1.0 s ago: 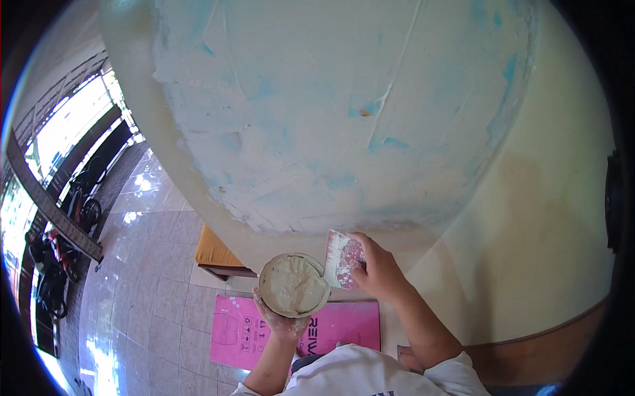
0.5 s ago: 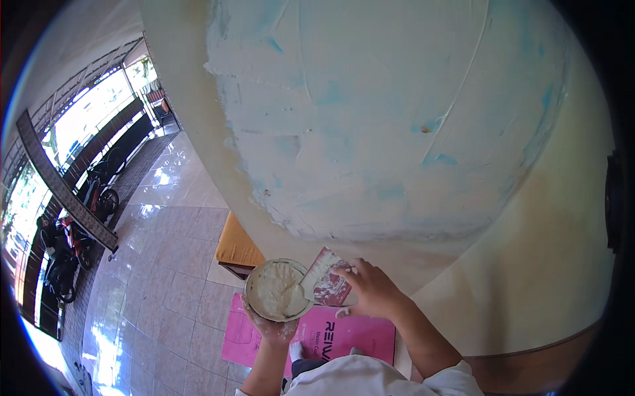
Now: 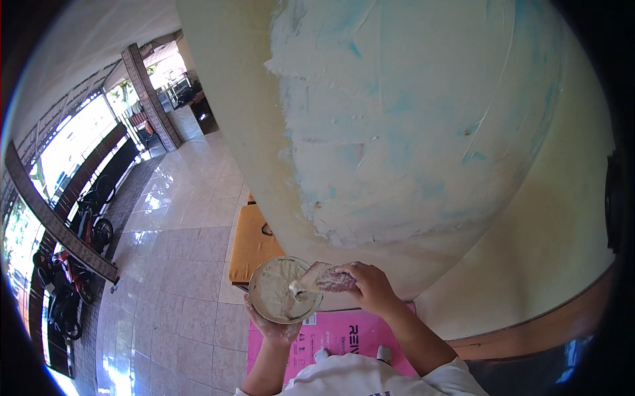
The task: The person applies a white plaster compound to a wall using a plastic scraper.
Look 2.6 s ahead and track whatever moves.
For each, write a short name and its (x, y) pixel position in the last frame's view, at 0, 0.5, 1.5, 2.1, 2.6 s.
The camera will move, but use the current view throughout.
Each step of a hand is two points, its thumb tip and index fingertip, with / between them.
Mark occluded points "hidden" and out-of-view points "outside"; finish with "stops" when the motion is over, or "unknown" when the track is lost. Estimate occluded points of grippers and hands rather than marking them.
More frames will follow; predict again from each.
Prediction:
pink plastic scraper: (324, 278) (331, 263) (355, 227) (374, 186) (352, 190)
left hand: (242, 297)/(270, 273) (249, 282)/(276, 266) (251, 285)/(281, 269) unknown
right hand: (347, 288)/(340, 271) (348, 277)/(345, 264) (366, 233)/(378, 223) (377, 192)/(401, 183) (368, 196)/(381, 187)

